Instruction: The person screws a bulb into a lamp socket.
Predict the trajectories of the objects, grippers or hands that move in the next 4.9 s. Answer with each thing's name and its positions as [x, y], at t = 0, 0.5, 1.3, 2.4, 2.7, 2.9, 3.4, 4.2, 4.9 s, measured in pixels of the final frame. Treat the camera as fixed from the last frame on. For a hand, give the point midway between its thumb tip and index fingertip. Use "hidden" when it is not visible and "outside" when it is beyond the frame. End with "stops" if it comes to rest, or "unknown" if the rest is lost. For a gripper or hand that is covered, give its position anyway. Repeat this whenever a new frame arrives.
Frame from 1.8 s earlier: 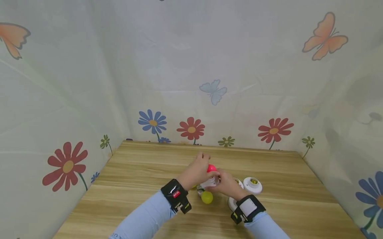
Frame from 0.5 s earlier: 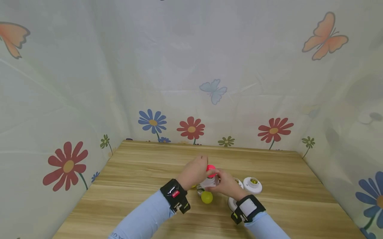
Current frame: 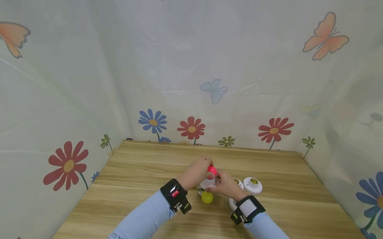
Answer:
left hand: [215, 169] [217, 166] [215, 169] [215, 170] [215, 171] [216, 170] [216, 170] [215, 165] [171, 171]

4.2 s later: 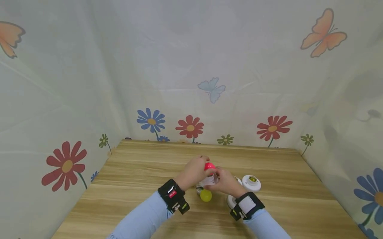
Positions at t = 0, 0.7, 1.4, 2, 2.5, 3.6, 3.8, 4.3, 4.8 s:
red light bulb: [209, 167] [213, 170] [258, 147] [277, 172] hidden [276, 172] stops
white round lamp socket: [208, 180] [211, 180] [252, 153] [270, 178] [272, 181] stops
white round lamp socket: [231, 202] [231, 202] [231, 202] [231, 202] [231, 202] [231, 202] [231, 202] [232, 199] [216, 160]
left hand: [213, 164] [170, 170] [167, 174] [167, 176] [168, 176] [171, 176] stops
right hand: [207, 177] [210, 177] [252, 151] [273, 178] [279, 160] [235, 185] [235, 191] [235, 197] [218, 161]

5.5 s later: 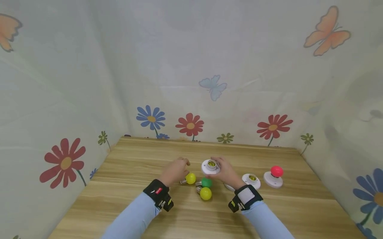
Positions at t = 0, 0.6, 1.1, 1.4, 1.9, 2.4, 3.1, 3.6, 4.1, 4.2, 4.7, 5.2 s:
yellow light bulb: [190, 179] [192, 177] [208, 150] [211, 160] stops
left hand: [192, 169] [196, 175] [211, 150] [214, 158] stops

